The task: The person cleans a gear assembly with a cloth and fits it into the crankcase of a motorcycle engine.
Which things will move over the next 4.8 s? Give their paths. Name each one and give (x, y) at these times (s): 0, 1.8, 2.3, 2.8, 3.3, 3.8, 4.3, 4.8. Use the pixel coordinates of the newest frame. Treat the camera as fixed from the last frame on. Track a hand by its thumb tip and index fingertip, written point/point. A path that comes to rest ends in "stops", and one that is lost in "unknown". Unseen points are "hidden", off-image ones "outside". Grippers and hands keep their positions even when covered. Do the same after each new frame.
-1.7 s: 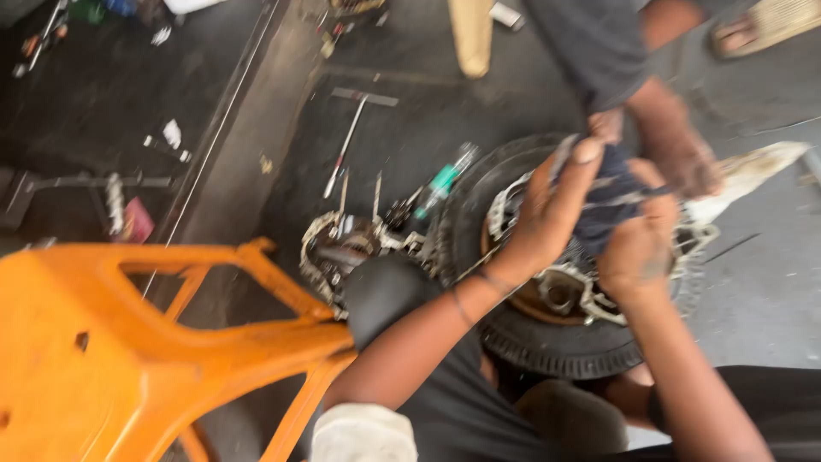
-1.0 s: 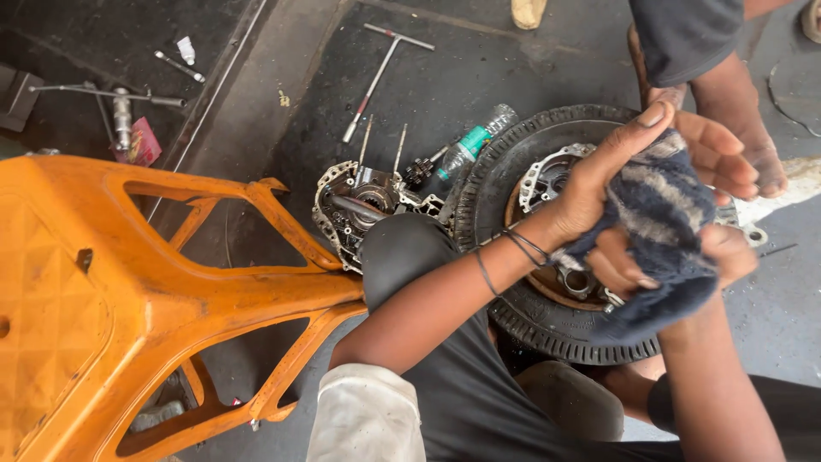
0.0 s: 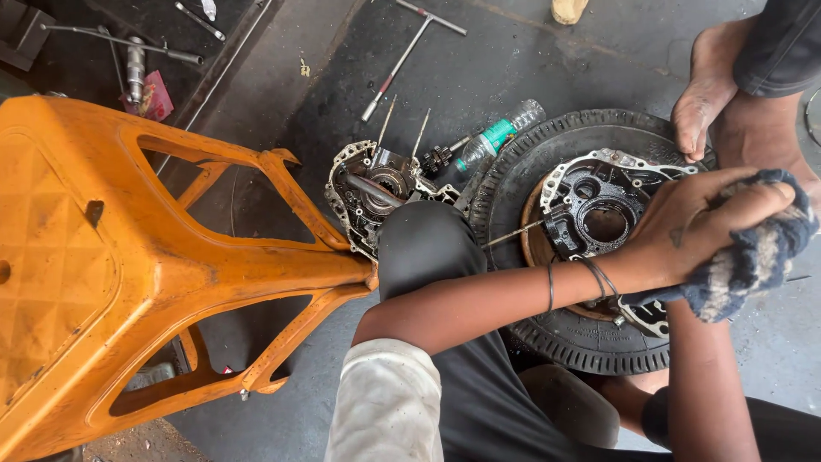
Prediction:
dark blue striped cloth: (747, 250) (431, 171) (451, 266) (429, 209) (417, 191) (341, 249) (449, 395) (479, 376)
steel gear shaft assembly: hidden hidden hidden hidden outside (514, 106) (620, 274) (639, 295)
left hand: (764, 200)/(775, 206) (439, 164)/(436, 169) (448, 265)/(444, 266) (434, 212)/(428, 204) (423, 189)/(413, 180) (332, 244)/(319, 236) (493, 451)/(467, 358) (625, 348)/(666, 252)

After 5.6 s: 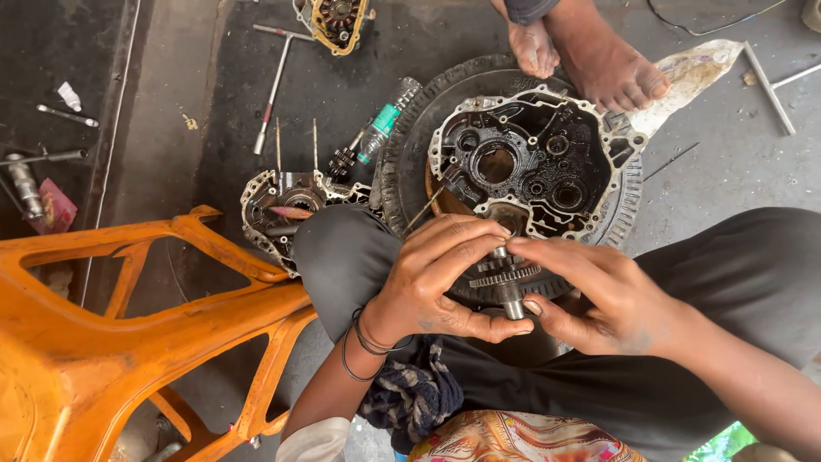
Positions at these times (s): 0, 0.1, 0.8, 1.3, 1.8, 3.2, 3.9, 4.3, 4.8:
steel gear shaft assembly: (504, 277) (502, 279) (496, 266) (480, 276) (494, 299) (462, 271) (500, 297) (497, 292) (487, 291)
left hand: (526, 323)/(500, 243) (528, 325)/(500, 242) (518, 300)/(488, 230) (507, 311)/(470, 232) (512, 330)/(498, 256) (467, 330)/(487, 235) (514, 332)/(506, 242) (512, 336)/(501, 237) (500, 333)/(494, 234)
right hand: (535, 301)/(521, 244) (545, 299)/(514, 260) (535, 292)/(504, 269) (565, 279)/(540, 226) (534, 324)/(487, 276) (501, 340)/(469, 302) (550, 311)/(508, 285) (605, 312)/(587, 274) (514, 322)/(502, 284)

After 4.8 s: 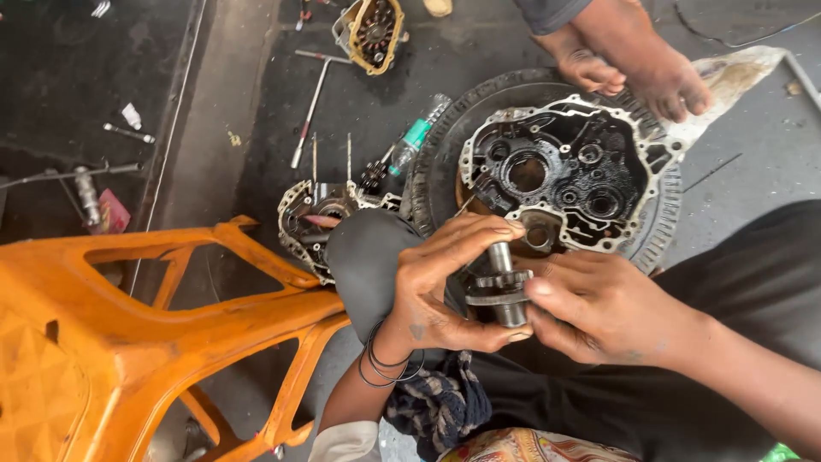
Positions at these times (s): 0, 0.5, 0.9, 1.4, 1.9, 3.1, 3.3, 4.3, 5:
steel gear shaft assembly: (504, 289) (518, 288) (521, 289) (523, 279) (522, 284) (512, 279) (525, 280) (527, 282) (531, 272)
left hand: (517, 328)/(509, 233) (530, 320)/(515, 236) (533, 317)/(519, 237) (535, 310)/(514, 227) (538, 321)/(525, 229) (532, 325)/(509, 229) (539, 325)/(514, 228) stops
right hand: (534, 322)/(519, 283) (584, 311)/(602, 273) (561, 316)/(521, 308) (566, 289)/(571, 280) (559, 311)/(538, 271) (579, 317)/(571, 290) (594, 291)/(592, 249) (560, 303)/(527, 275) (570, 289)/(559, 246)

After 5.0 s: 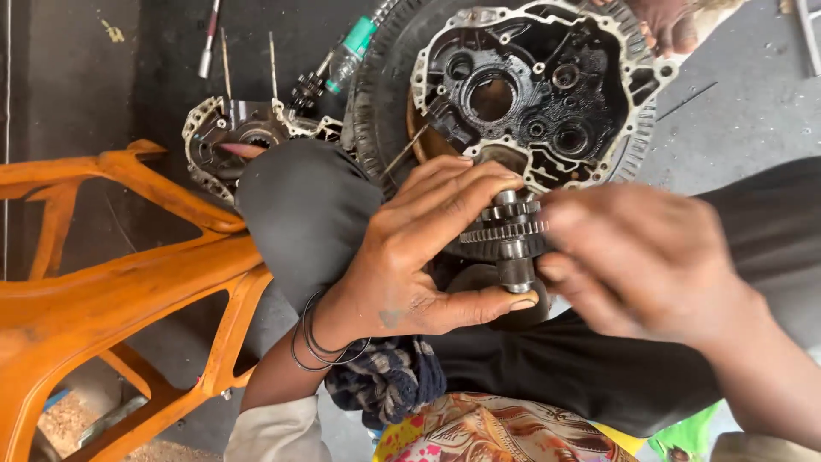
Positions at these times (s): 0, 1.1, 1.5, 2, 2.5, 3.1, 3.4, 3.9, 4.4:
steel gear shaft assembly: (512, 239) (537, 241) (538, 245) (533, 229) (539, 240) (543, 242) (528, 220) (520, 231) (526, 229)
left hand: (514, 301)/(501, 180) (546, 275)/(523, 184) (547, 287)/(527, 184) (546, 276)/(528, 181) (551, 271)/(525, 180) (550, 272)/(527, 174) (544, 259)/(526, 173) (533, 259)/(512, 170) (538, 263)/(510, 167)
right hand: (557, 256)/(549, 206) (533, 284)/(557, 202) (523, 292)/(575, 237) (519, 281)/(574, 227) (607, 172)/(632, 95) (622, 171)/(664, 75) (627, 182)/(662, 94) (540, 263)/(528, 194) (554, 260)/(523, 261)

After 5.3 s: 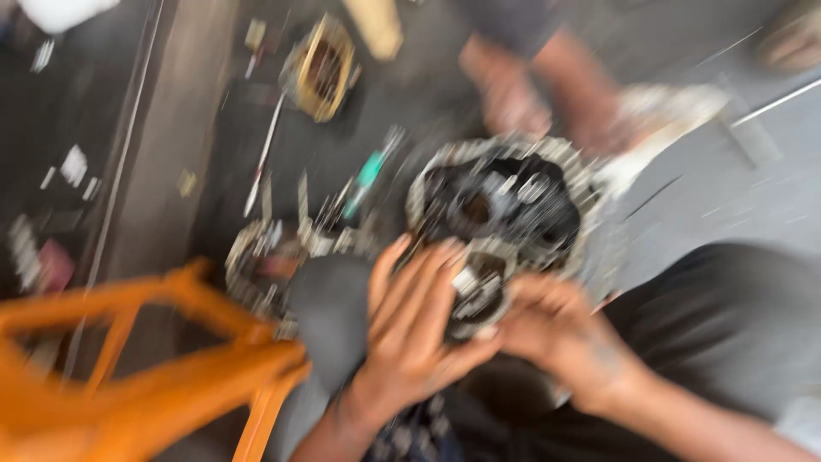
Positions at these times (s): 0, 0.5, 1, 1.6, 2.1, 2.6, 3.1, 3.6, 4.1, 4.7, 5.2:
steel gear shaft assembly: (475, 295) (470, 319) (481, 306) (484, 306) (480, 303) (474, 313) (442, 309) (446, 341) (432, 313) (443, 317) (456, 328)
left hand: (495, 321)/(451, 255) (478, 333)/(450, 269) (500, 329)/(456, 274) (497, 322)/(456, 275) (495, 325)/(446, 267) (492, 334)/(446, 267) (461, 354)/(450, 276) (485, 353)/(448, 293) (455, 343)/(423, 269) (466, 346)/(442, 270) (474, 355)/(455, 283)
right hand: (486, 332)/(474, 313) (489, 322)/(456, 343) (479, 334)/(479, 308) (500, 296)/(467, 307) (482, 332)/(516, 281) (543, 305)/(519, 263) (506, 347)/(500, 315) (497, 363)/(472, 320) (497, 356)/(487, 319) (489, 363)/(457, 298) (498, 356)/(485, 313)

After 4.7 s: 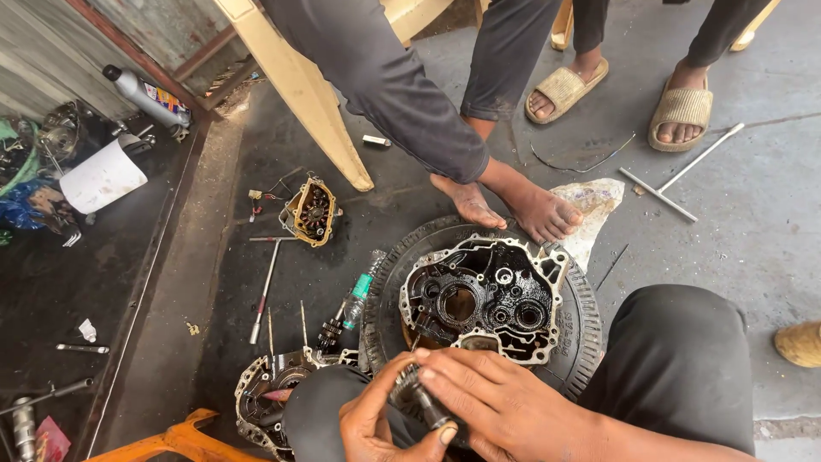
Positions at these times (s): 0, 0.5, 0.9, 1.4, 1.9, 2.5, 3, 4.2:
steel gear shaft assembly: (421, 398) (432, 406) (394, 389) (444, 424) (420, 394) hidden hidden (458, 394)
left hand: (446, 424)/(415, 353) (454, 431)/(427, 363) (423, 425)/(396, 358) (466, 449)/(423, 381) (449, 429)/(400, 360) (403, 397)/(390, 395) (285, 459)/(282, 446) (448, 400)/(453, 390)
right hand: (472, 438)/(427, 377) (474, 428)/(449, 387) (467, 442)/(442, 412) (491, 439)/(450, 405) (523, 389)/(492, 366) (484, 422)/(455, 379) (493, 436)/(494, 416) outside

